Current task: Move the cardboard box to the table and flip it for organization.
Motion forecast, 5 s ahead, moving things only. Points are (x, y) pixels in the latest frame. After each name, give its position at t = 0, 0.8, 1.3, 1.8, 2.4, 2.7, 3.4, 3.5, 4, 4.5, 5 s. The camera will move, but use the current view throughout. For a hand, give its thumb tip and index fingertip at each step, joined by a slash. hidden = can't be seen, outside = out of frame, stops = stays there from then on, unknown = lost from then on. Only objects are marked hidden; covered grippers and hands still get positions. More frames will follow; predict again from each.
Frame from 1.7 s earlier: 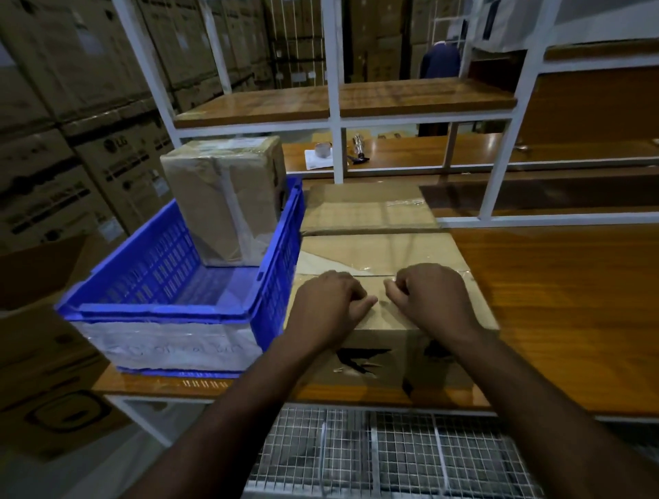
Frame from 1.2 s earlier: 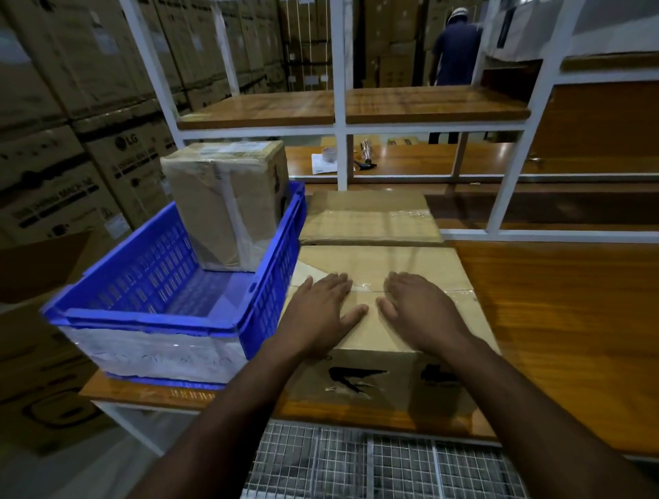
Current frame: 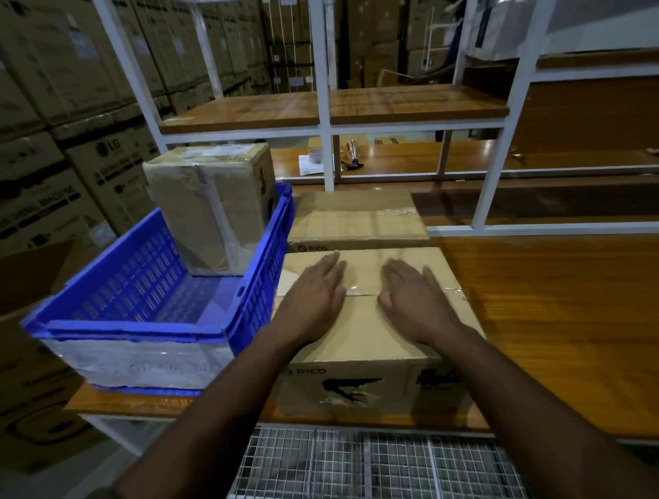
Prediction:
brown PICO cardboard box with hole and barcode labels: (373, 329) (369, 327) (371, 313) (380, 306) (373, 297) (379, 291) stops
left hand: (344, 283)/(342, 257) (325, 278)/(302, 256) (319, 273)/(273, 242) (332, 285)/(248, 227) (353, 294)/(294, 229) (368, 300)/(347, 246) (368, 288)/(357, 244) (370, 288)/(353, 241) (350, 267)/(327, 237) (324, 261)/(305, 234) (324, 257)/(293, 231)
right hand: (379, 287)/(384, 261) (394, 276)/(403, 257) (422, 269)/(462, 237) (424, 269)/(515, 209) (405, 264)/(417, 250) (369, 271)/(374, 256) (361, 265)/(367, 242) (365, 262)/(378, 236) (398, 256)/(414, 242) (421, 256)/(437, 241) (428, 249)/(456, 234)

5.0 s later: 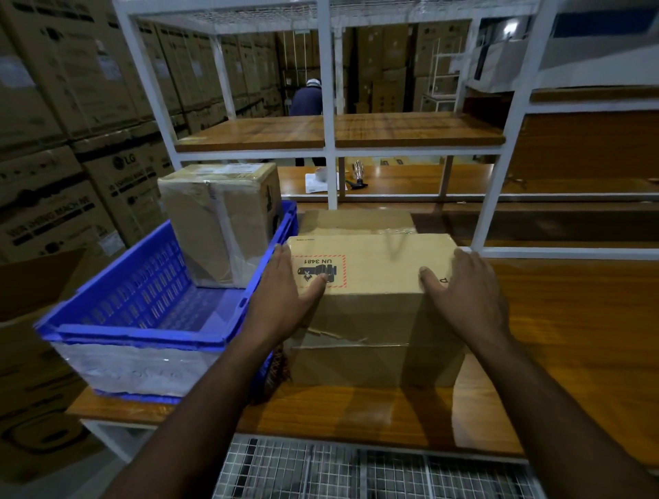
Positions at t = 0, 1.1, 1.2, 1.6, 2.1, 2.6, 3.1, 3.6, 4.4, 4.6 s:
brown PICO cardboard box with hole and barcode labels: (374, 306) (373, 346) (372, 343) (371, 339) (370, 338) (370, 339) (373, 337) (369, 336) (375, 320) (375, 329)
left hand: (323, 273)/(295, 247) (306, 380)/(253, 324) (306, 380)/(259, 325) (347, 348)/(325, 301) (362, 339)/(345, 309) (358, 321)/(357, 311) (349, 309)/(347, 283) (332, 302)/(318, 275) (323, 313)/(272, 270) (321, 334)/(258, 280)
right hand: (423, 268)/(451, 255) (443, 388)/(491, 329) (443, 396)/(482, 338) (407, 339)/(417, 322) (386, 328)/(398, 322) (358, 310)/(360, 312) (354, 307)/(365, 281) (373, 297)/(397, 274) (406, 309)/(466, 253) (413, 336)/(484, 260)

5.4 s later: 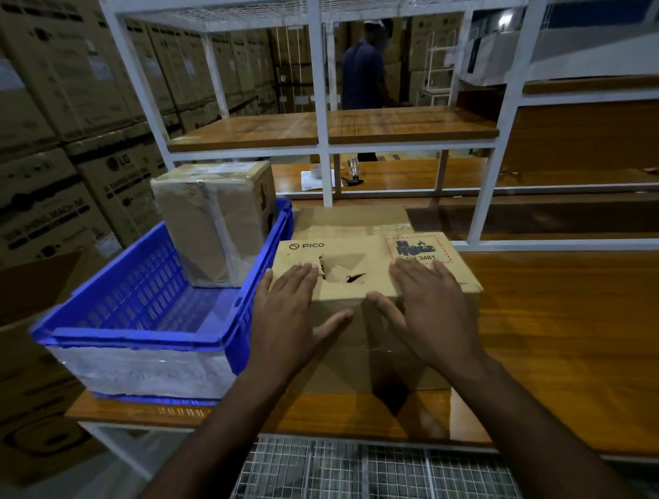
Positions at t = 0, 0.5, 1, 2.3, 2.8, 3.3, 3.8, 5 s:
brown PICO cardboard box with hole and barcode labels: (374, 307) (370, 307) (371, 306) (381, 289) (362, 304) stops
left hand: (351, 307)/(315, 263) (366, 311)/(340, 254) (338, 311)/(296, 247) (317, 323)/(280, 289) (324, 325)/(278, 273) (336, 291)/(310, 231) (342, 244)/(332, 231) (307, 237)/(304, 213)
right hand: (371, 290)/(390, 263) (345, 275)/(360, 255) (376, 265)/(400, 244) (443, 234)/(465, 202) (331, 273)/(332, 223) (367, 270)/(380, 243) (356, 225)/(364, 236) (398, 225)/(397, 226)

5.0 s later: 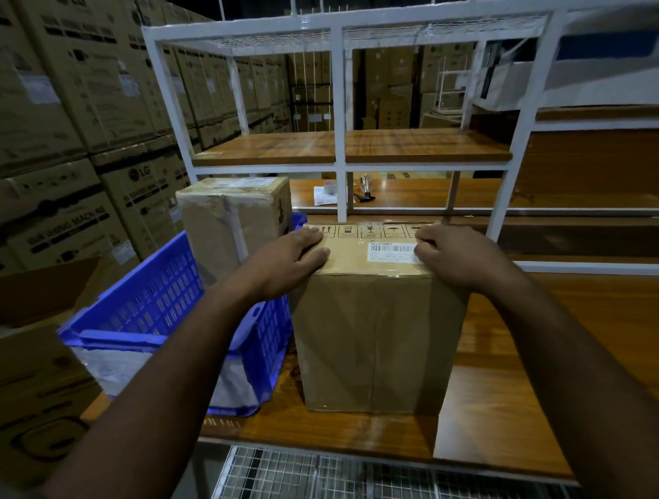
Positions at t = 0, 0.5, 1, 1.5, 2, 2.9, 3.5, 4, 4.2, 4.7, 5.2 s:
brown PICO cardboard box with hole and barcode labels: (378, 317) (374, 318) (377, 323) (388, 313) (410, 264) (367, 315) (364, 313) (364, 313) (364, 312) (392, 328) (374, 325)
left hand: (327, 251)/(324, 229) (293, 326)/(324, 330) (291, 327)/(302, 341) (282, 290)/(306, 275) (289, 216)/(317, 209) (311, 243)/(316, 231) (335, 272)/(324, 239) (321, 283)/(281, 237) (331, 298)/(287, 275) (327, 274)/(326, 257) (305, 303)/(270, 292)
right hand: (415, 242)/(413, 243) (463, 328)/(432, 321) (439, 361)/(437, 334) (492, 293)/(469, 273) (507, 219)/(509, 186) (406, 248)/(396, 238) (395, 254)/(387, 239) (440, 211)/(443, 197) (426, 220)/(424, 214) (468, 233)/(438, 245) (465, 221)/(453, 223)

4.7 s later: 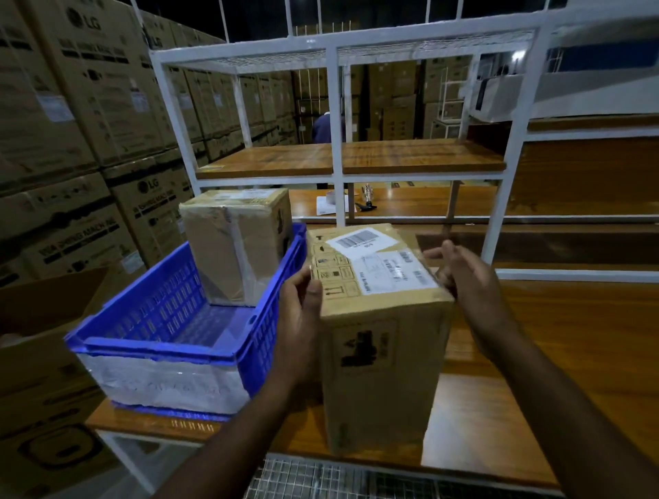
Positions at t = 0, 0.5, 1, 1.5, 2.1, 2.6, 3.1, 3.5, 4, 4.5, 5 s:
brown PICO cardboard box with hole and barcode labels: (379, 334) (364, 332) (384, 278) (329, 146) (161, 188) (183, 247) (203, 276) (199, 275) (191, 272) (195, 274) (183, 282)
left hand: (313, 282)/(316, 266) (295, 310)/(263, 300) (297, 237)/(285, 219) (208, 85)/(220, 81) (50, 130)/(98, 126) (95, 198)/(132, 193) (131, 224)/(157, 227) (127, 226)/(146, 219) (146, 221)/(149, 203) (170, 230)/(178, 225) (154, 242)/(150, 225)
right hand: (451, 242)/(424, 254) (453, 230)/(443, 232) (463, 191)/(452, 182) (404, 71)/(417, 38) (219, 158)/(232, 110) (220, 235)/(239, 189) (231, 279)/(251, 231) (225, 281)/(251, 234) (201, 255)/(219, 214) (205, 255)/(223, 225) (173, 257)/(180, 223)

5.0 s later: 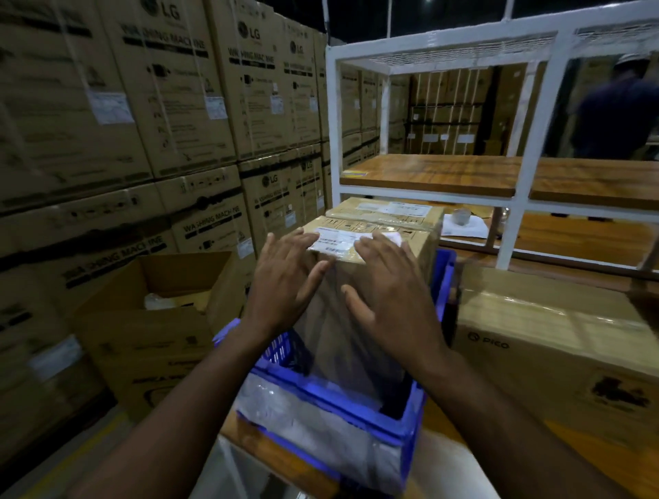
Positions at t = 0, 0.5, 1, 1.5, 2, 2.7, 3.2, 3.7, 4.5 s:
left hand: (323, 260)/(315, 237) (207, 441)/(192, 407) outside unknown
right hand: (345, 285)/(357, 244) (259, 447)/(255, 393) outside outside outside outside outside outside outside

